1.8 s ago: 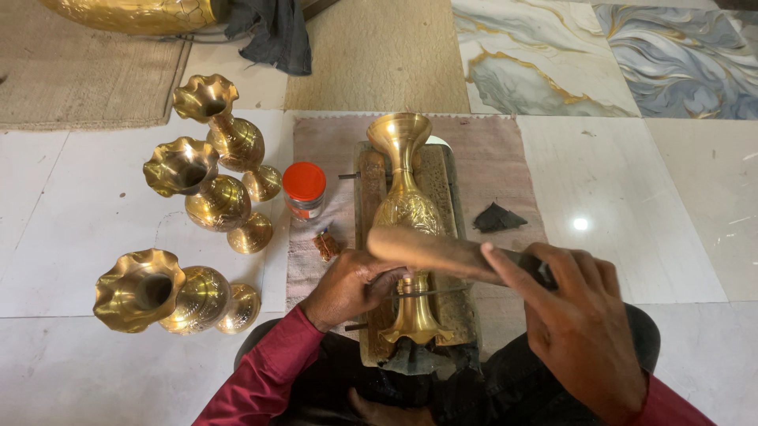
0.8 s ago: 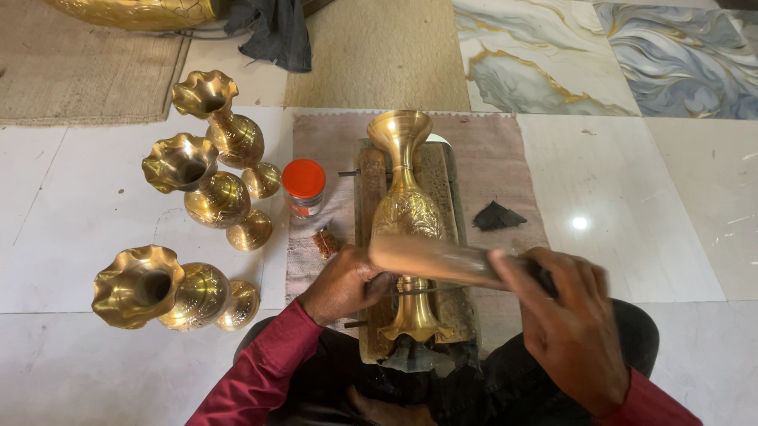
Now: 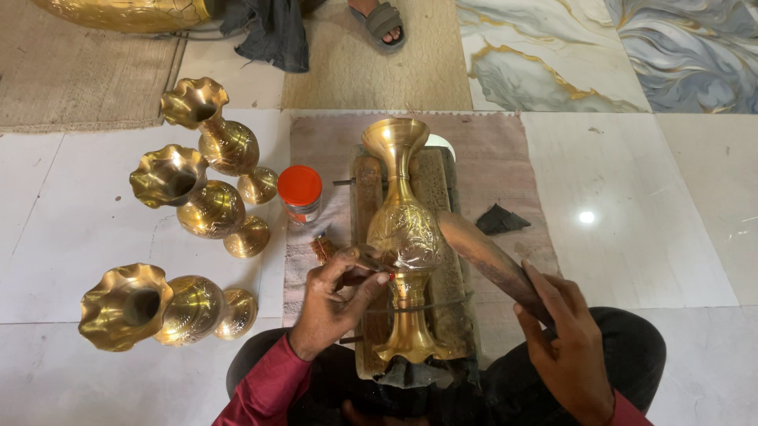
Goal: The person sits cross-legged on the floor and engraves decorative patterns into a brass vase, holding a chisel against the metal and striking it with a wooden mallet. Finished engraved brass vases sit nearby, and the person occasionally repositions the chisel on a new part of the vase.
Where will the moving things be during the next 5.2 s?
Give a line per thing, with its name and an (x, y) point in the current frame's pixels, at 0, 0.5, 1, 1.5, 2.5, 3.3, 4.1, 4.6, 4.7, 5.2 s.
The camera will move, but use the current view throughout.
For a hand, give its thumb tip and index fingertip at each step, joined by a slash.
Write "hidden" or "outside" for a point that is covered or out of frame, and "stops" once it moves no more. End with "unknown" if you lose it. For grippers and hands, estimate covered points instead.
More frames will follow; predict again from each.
wooden mallet stick: (497, 267) (482, 266) (538, 248) (513, 263) (530, 267) (499, 243) (512, 253) (520, 256) (490, 260) (492, 270)
small engraving chisel: (372, 263) (431, 272) (437, 265) (429, 267) (442, 267) (414, 271) (419, 267) (420, 269) (410, 278) (399, 271)
left hand: (383, 281)/(378, 269) (423, 287)/(437, 262) (426, 287)/(442, 253) (427, 285)/(442, 258) (424, 287)/(448, 256) (399, 286)/(419, 263) (407, 288)/(423, 259) (407, 287)/(423, 262) (409, 288)/(426, 266) (399, 286)/(424, 264)
right hand: (519, 308)/(527, 262) (517, 307)/(515, 258) (548, 284)/(557, 232) (554, 296)/(544, 253) (565, 299)/(569, 260) (552, 281)/(540, 235) (540, 285)/(541, 234) (543, 283)/(542, 239) (550, 281)/(529, 251) (542, 288)/(537, 255)

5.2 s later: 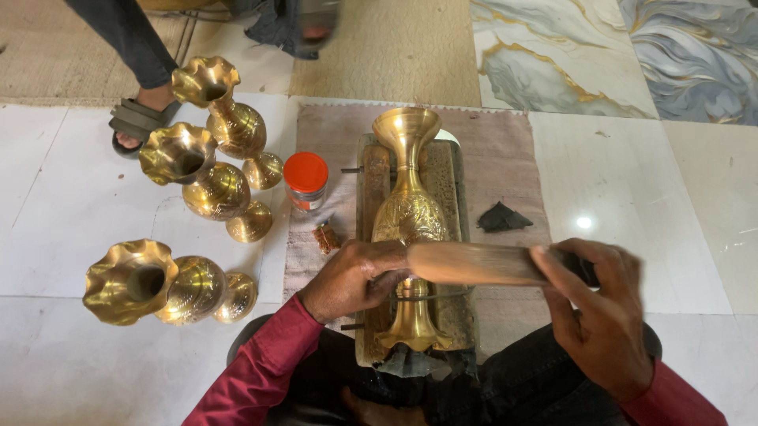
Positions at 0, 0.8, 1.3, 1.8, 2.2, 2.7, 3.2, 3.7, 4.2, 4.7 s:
wooden mallet stick: (495, 265) (479, 249) (493, 236) (507, 247) (419, 391) (442, 335) (526, 251) (486, 246) (476, 227) (447, 255)
small engraving chisel: (402, 262) (386, 252) (385, 258) (324, 261) (374, 327) (370, 305) (366, 280) (418, 250) (416, 263) (417, 263)
left hand: (401, 277)/(428, 256) (391, 270)/(388, 251) (392, 272)/(381, 263) (339, 275)/(325, 258) (397, 348)/(379, 317) (383, 342)/(384, 337) (359, 287)/(361, 274) (413, 269)/(428, 245) (406, 275)/(416, 252) (409, 274)/(419, 256)
right hand: (544, 286)/(542, 252) (532, 278)/(516, 236) (542, 266)/(501, 227) (511, 286)/(517, 274) (433, 343)/(444, 334) (445, 337)/(450, 320) (517, 303)/(529, 266) (529, 298)/(524, 242) (534, 286)/(530, 237) (524, 296)/(499, 256)

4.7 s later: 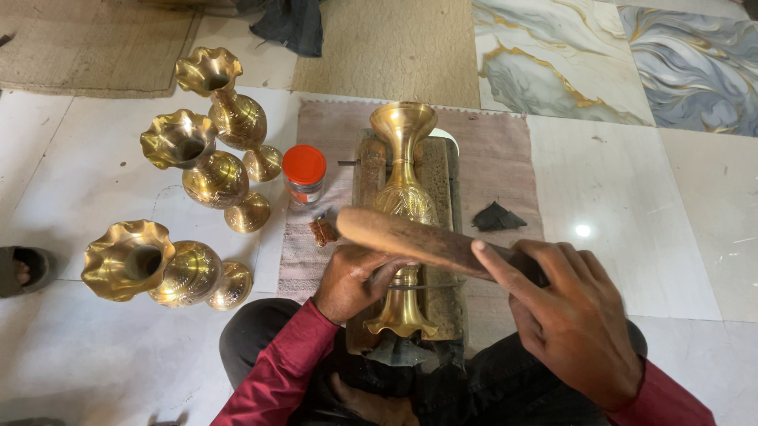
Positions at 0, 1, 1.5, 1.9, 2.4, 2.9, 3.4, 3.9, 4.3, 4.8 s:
wooden mallet stick: (438, 247) (440, 238) (450, 236) (427, 233) (395, 250) (399, 252) (447, 230) (468, 243) (455, 249) (458, 243)
small engraving chisel: (410, 256) (413, 258) (388, 253) (384, 256) (389, 254) (394, 251) (400, 249) (422, 249) (412, 259) (415, 257)
left hand: (401, 268)/(412, 249) (398, 267)/(409, 244) (392, 261)/(395, 237) (389, 263)/(388, 248) (380, 269)/(380, 252) (379, 269)/(381, 252) (391, 266)/(392, 245) (411, 271)/(429, 241) (408, 270)/(423, 256) (408, 274)/(426, 249)
right hand: (512, 290)/(487, 248) (505, 290)/(503, 243) (510, 280)/(486, 233) (500, 276)/(479, 229) (489, 285)/(448, 243) (491, 291)/(446, 245) (511, 287)/(495, 236) (512, 288)/(505, 243) (518, 292)/(510, 248) (516, 294)/(515, 246)

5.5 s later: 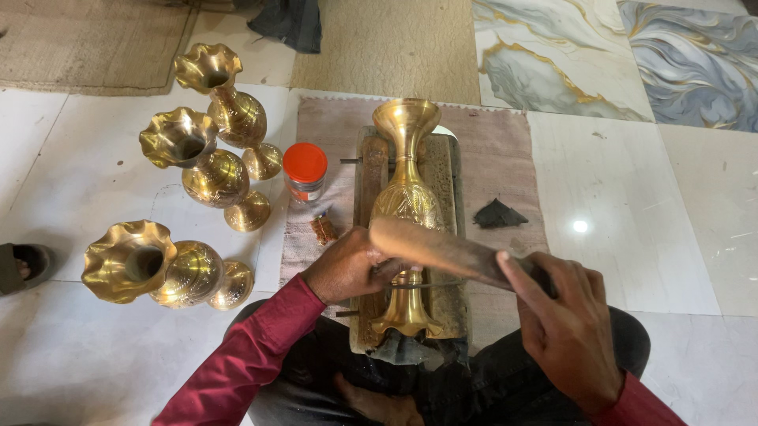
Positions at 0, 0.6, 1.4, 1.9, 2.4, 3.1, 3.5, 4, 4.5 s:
wooden mallet stick: (457, 254) (467, 240) (434, 241) (440, 243) (443, 263) (435, 261) (442, 278) (473, 253) (482, 244)
small engraving chisel: (410, 254) (404, 254) hidden hidden hidden hidden hidden (431, 257) (439, 247)
left hand: (413, 270)/(428, 258) (397, 272)/(412, 244) (394, 271)/(406, 251) (395, 270)/(408, 259) (382, 274)/(392, 250) (387, 276)/(401, 261) (392, 285)/(399, 260) (420, 270)/(439, 251) (418, 266)/(436, 237)
right hand: (521, 300)/(522, 257) (520, 286)/(509, 239) (506, 283)/(487, 232) (508, 284)/(498, 234) (514, 290)/(504, 249) (512, 293)/(491, 252) (510, 299)/(502, 262) (512, 301)/(510, 251) (525, 290)/(519, 243)

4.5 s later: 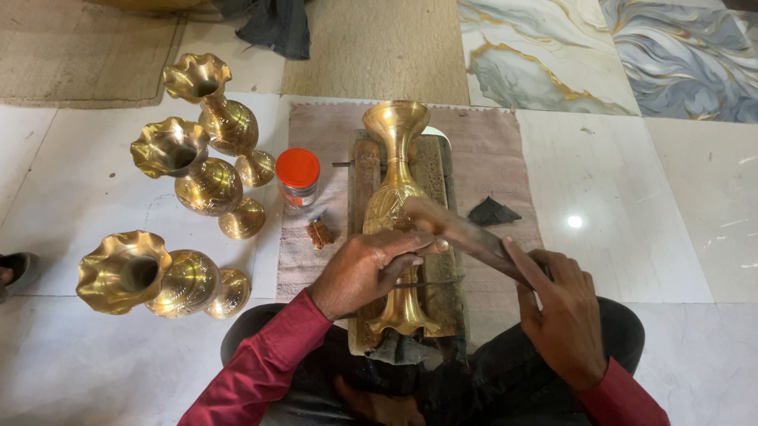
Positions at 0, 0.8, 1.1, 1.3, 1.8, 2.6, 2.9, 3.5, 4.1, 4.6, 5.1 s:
wooden mallet stick: (476, 241) (480, 236) (518, 233) (500, 240) (529, 242) (477, 246) (466, 247) (469, 279) (530, 281) (460, 244) (435, 228)
small engraving chisel: (434, 246) (431, 246) (438, 246) (438, 248) (440, 249) (430, 253) (426, 261) (428, 260) (430, 260) (398, 251) (396, 250)
left hand: (414, 265)/(430, 237) (412, 273)/(438, 235) (420, 263)/(444, 237) (419, 262)/(444, 235) (415, 267)/(445, 237) (413, 265)/(438, 248) (396, 273)/(429, 252) (406, 283)/(434, 262) (392, 271)/(423, 252) (391, 264)/(402, 245) (392, 266)/(401, 251)
right hand: (520, 285)/(512, 239) (519, 279)/(527, 235) (520, 281)/(543, 228) (521, 284)/(540, 234) (522, 282)/(548, 238) (513, 295)/(513, 248) (514, 289)/(504, 247) (520, 296)/(530, 271) (527, 292)/(536, 260) (518, 284)/(497, 241) (512, 268)/(478, 221)

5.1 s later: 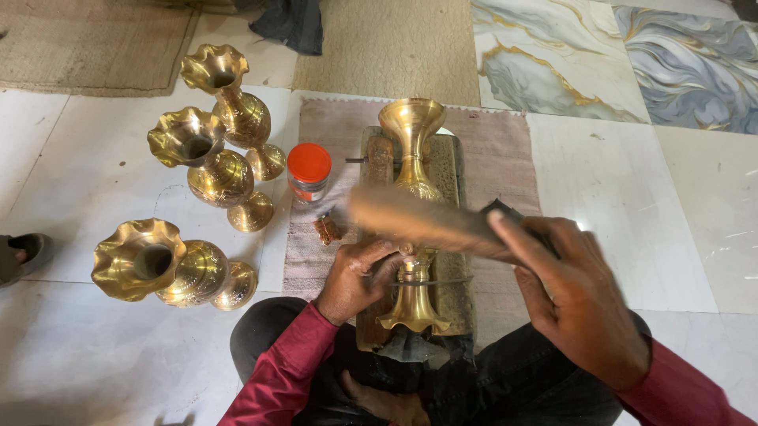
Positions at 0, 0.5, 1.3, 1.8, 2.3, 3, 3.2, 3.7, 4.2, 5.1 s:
wooden mallet stick: (448, 227) (439, 238) (446, 233) (462, 238) (460, 237) (482, 245) (479, 241) (492, 227) stops
small engraving chisel: (405, 248) (408, 258) (408, 255) (409, 254) (409, 253) (446, 242) stops
left hand: (400, 264)/(410, 249) (400, 265)/(411, 243) (399, 264)/(409, 246) (401, 267)/(411, 247) (394, 264)/(406, 253) (430, 265)/(446, 237) (432, 264)/(444, 238) (430, 261)/(444, 229) stops
right hand: (523, 269)/(492, 221) (520, 273)/(484, 226) (513, 272)/(497, 224) (515, 274)/(505, 231) (526, 290)/(512, 237) (510, 293)/(514, 247) (513, 288)/(513, 242) (531, 275)/(528, 222) (530, 273)/(532, 223) (533, 273)/(538, 223)

